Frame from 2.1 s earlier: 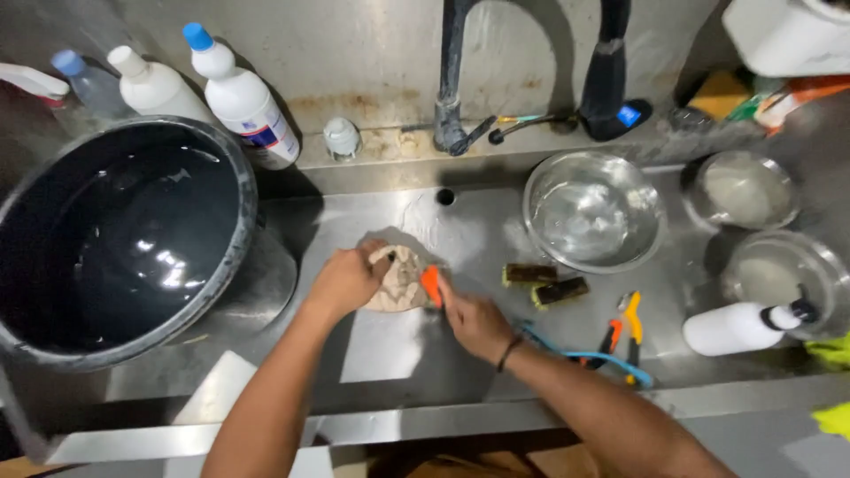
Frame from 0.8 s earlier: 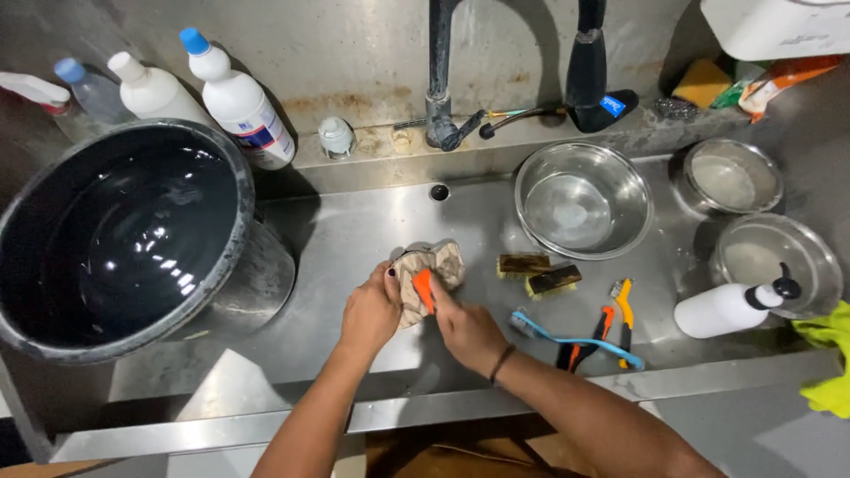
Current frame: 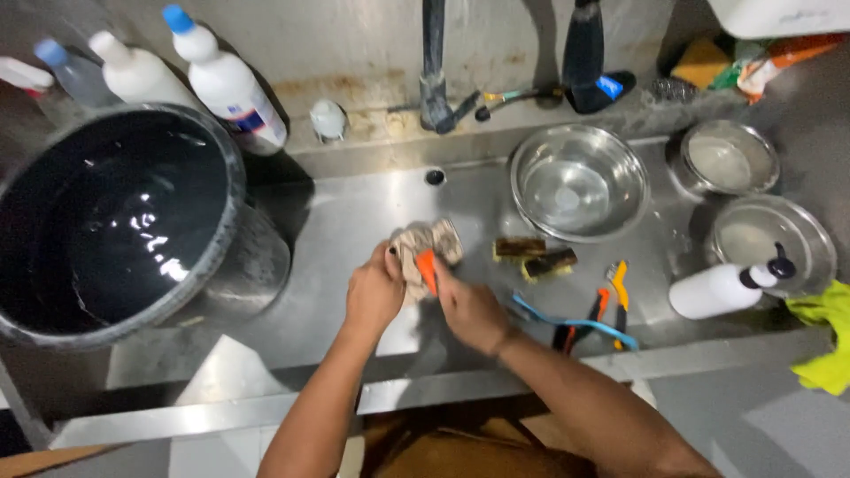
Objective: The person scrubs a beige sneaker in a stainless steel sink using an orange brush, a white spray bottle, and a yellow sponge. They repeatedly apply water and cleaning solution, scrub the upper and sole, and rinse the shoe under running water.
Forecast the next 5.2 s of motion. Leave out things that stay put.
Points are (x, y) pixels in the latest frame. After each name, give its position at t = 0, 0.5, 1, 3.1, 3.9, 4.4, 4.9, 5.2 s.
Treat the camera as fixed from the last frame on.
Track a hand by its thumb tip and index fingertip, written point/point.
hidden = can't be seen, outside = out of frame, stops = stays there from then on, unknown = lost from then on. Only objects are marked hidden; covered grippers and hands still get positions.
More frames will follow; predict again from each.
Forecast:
beige shoe: (422, 255) (412, 245) (406, 231) (373, 310) (364, 293) (403, 282) (425, 274) (415, 285)
orange scrub brush with black grip: (428, 270) (557, 197) (406, 254) (399, 267) (415, 233) (570, 194) (435, 246) (437, 253)
left hand: (392, 252)/(391, 247) (365, 244)/(372, 234) (357, 239)/(362, 232) (332, 316)/(332, 298) (337, 313)/(320, 279) (392, 324)/(374, 265) (429, 311)/(410, 250) (432, 306)/(424, 274)
right hand: (443, 289)/(434, 258) (561, 216)/(560, 227) (425, 276)/(413, 250) (431, 248)/(435, 262) (409, 248)/(425, 231) (561, 216)/(564, 196) (451, 272)/(442, 238) (453, 282)/(448, 250)

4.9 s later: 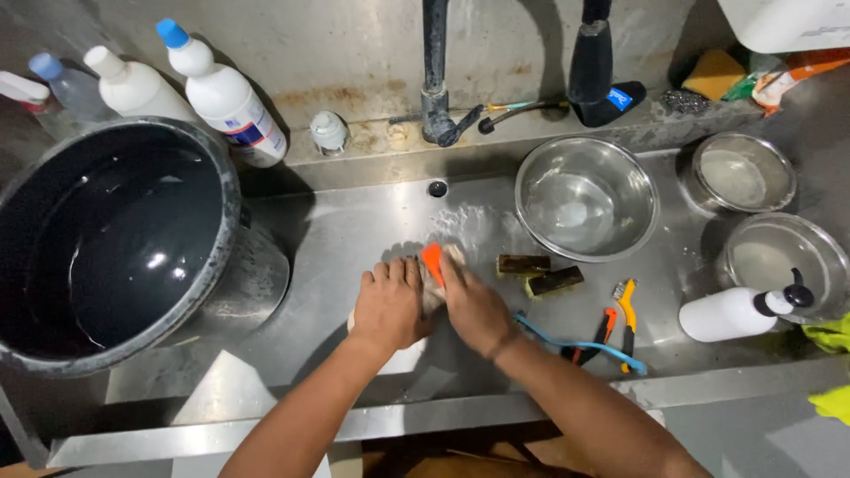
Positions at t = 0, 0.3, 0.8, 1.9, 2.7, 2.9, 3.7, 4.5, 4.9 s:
beige shoe: (424, 292) (413, 304) (416, 320) (394, 285) (394, 262) (395, 274) (399, 280) stops
orange scrub brush with black grip: (434, 264) (436, 271) (477, 251) (580, 203) (412, 249) (413, 268) (412, 292) (560, 206) (450, 268)
left hand: (428, 330)/(409, 268) (431, 325)/(423, 292) (414, 329)/(398, 292) (358, 264)/(362, 252) (372, 259)/(381, 245) (370, 265)/(380, 247) (370, 271)/(376, 253) (344, 270)/(354, 254) (354, 265)/(371, 248)
right hand: (451, 292)/(441, 256) (453, 300)/(448, 267) (494, 277)/(492, 257) (571, 221)/(577, 213) (423, 291)/(423, 258) (422, 292)/(424, 257) (425, 307)/(425, 272) (553, 230)/(564, 213) (457, 283)/(456, 251)

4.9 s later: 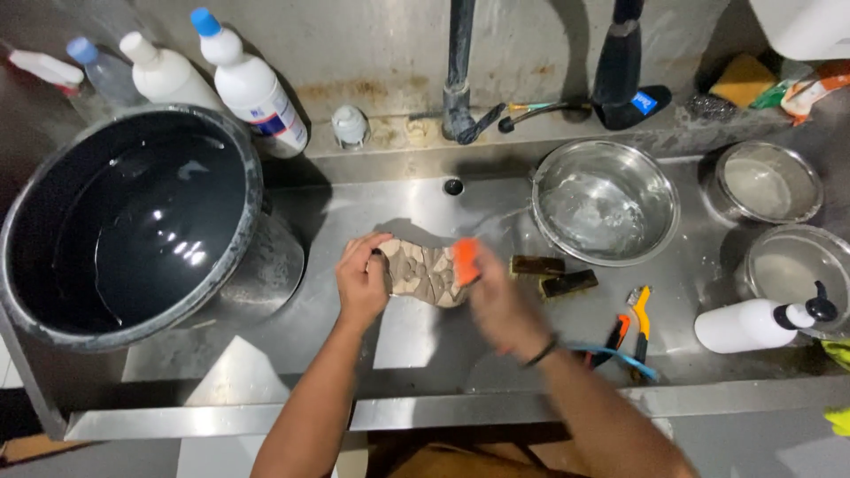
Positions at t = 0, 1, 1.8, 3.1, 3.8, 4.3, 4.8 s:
beige shoe: (421, 272) (419, 260) (431, 269) (425, 282) (413, 277) (417, 288) (420, 292)
orange scrub brush with black grip: (466, 262) (435, 246) (432, 283) (467, 241) (464, 225) (451, 245) (534, 221)
left hand: (372, 254)/(389, 237) (392, 261)/(405, 241) (402, 266)/(404, 239) (382, 244)/(395, 229) (367, 242)/(376, 235) (385, 252)/(357, 251) (433, 301)/(406, 239)
right hand: (474, 276)/(474, 245) (438, 281)/(435, 245) (448, 302)/(449, 264) (482, 229)/(493, 248) (480, 226)/(485, 249) (448, 278)/(459, 276) (551, 246)/(555, 242)

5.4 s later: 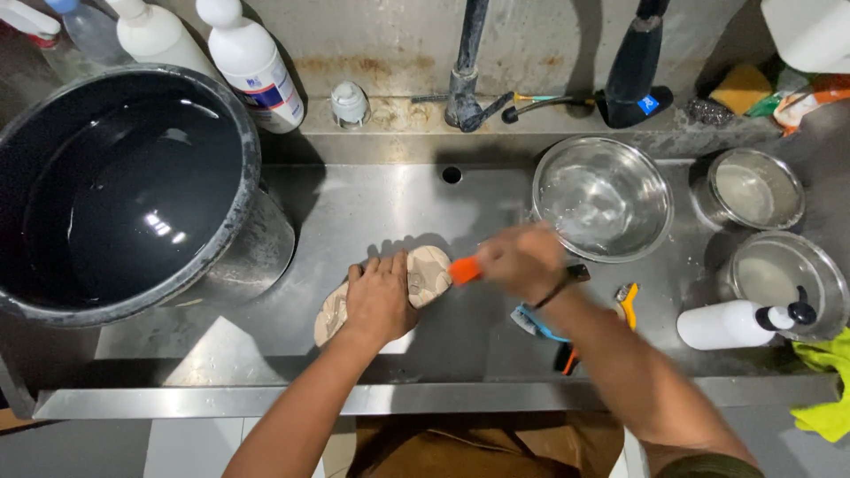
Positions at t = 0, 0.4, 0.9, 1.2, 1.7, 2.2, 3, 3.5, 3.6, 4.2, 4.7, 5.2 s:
beige shoe: (392, 292) (373, 301) (366, 302) (365, 309) (374, 313) (373, 311) (398, 297) (391, 299) (390, 300) (406, 286) (400, 291) (421, 285)
orange scrub brush with black grip: (467, 270) (423, 292) (414, 289) (410, 293) (413, 305) (408, 297) (470, 251) (447, 249) (420, 282) (450, 269) (572, 205) (457, 267)
left hand: (413, 310)/(401, 255) (393, 320)/(387, 263) (385, 329)/(387, 278) (387, 336)/(388, 286) (397, 341)/(393, 293) (393, 336)/(394, 286) (404, 327)/(403, 275) (402, 325)/(405, 276) (405, 323)/(406, 275) (410, 326)/(405, 275) (405, 327)/(402, 276) (428, 317)/(421, 271)
right hand: (487, 248)/(504, 264) (441, 264)/(465, 277) (443, 255)/(460, 267) (433, 263)/(455, 271) (448, 231)/(456, 245) (422, 223)/(437, 232) (500, 229)/(508, 247) (467, 232)/(474, 247) (454, 249)/(463, 256) (461, 261)/(475, 275) (591, 204)/(600, 223) (473, 282)/(488, 276)

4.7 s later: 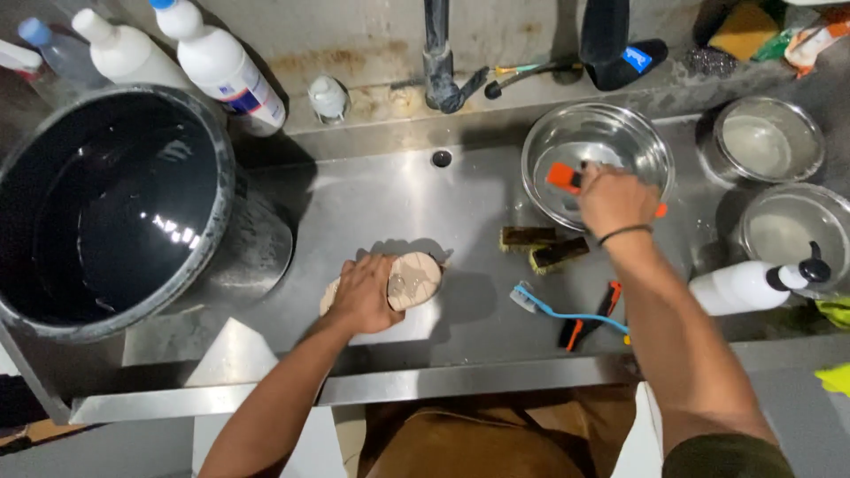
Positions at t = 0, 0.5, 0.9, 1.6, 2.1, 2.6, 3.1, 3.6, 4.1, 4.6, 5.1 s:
beige shoe: (396, 284) (416, 276) (420, 272) (430, 276) (436, 291) (401, 242) (413, 235) (399, 266) (398, 261) (390, 279) (394, 277)
orange scrub brush with black grip: (567, 178) (447, 255) (461, 260) (518, 216) (483, 224) (554, 175) (431, 260) (462, 244) (438, 261) (418, 271) (429, 251)
left hand: (404, 318)/(397, 269) (425, 307)/(416, 262) (430, 299)/(420, 265) (439, 311)/(428, 257) (395, 315)/(383, 292) (395, 281)/(395, 245) (427, 279)/(421, 252) (387, 304)/(387, 270) (361, 314)/(372, 288) (353, 333)/(360, 305) (345, 325)/(347, 327)
right hand: (586, 175)/(599, 194) (463, 269)/(480, 261) (467, 271)/(481, 265) (512, 246)/(527, 245) (492, 246)/(510, 235) (580, 174)/(587, 197) (477, 234)/(482, 245) (485, 238)/(498, 252) (465, 262)/(475, 274) (448, 255)/(461, 259) (455, 245)/(459, 250)

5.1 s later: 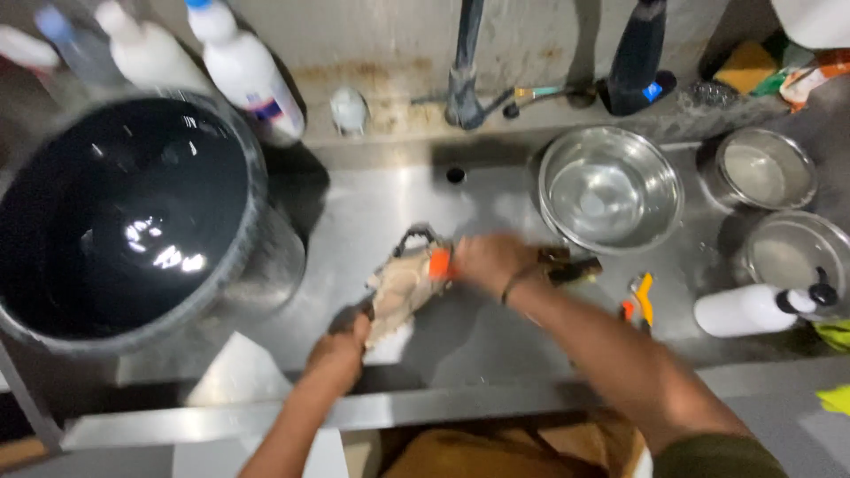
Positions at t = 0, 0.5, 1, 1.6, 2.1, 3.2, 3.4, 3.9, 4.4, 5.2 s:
beige shoe: (404, 287) (423, 265) (435, 263) (435, 289) (425, 281) (405, 259) (406, 276) (391, 273) (390, 297) (377, 294)
orange scrub brush with black grip: (442, 263) (591, 217) (497, 243) (496, 272) (497, 261) (425, 283) (465, 277) (427, 285) (434, 282) (469, 274)
left hand: (353, 335)/(353, 337) (426, 297)/(404, 240) (449, 287)/(447, 241) (446, 307)/(426, 288) (444, 308)/(423, 278) (401, 295)/(412, 260) (375, 293)/(380, 264) (369, 312)/(380, 281) (367, 341)/(372, 308) (336, 333)/(326, 312)
right hand: (468, 258)/(473, 263) (613, 201)/(619, 228) (514, 239)/(525, 258) (516, 253)/(537, 268) (518, 258)/(537, 256) (465, 275)/(471, 292) (478, 267)/(485, 278) (449, 279)/(466, 296) (473, 288)/(475, 287) (486, 270)/(491, 282)

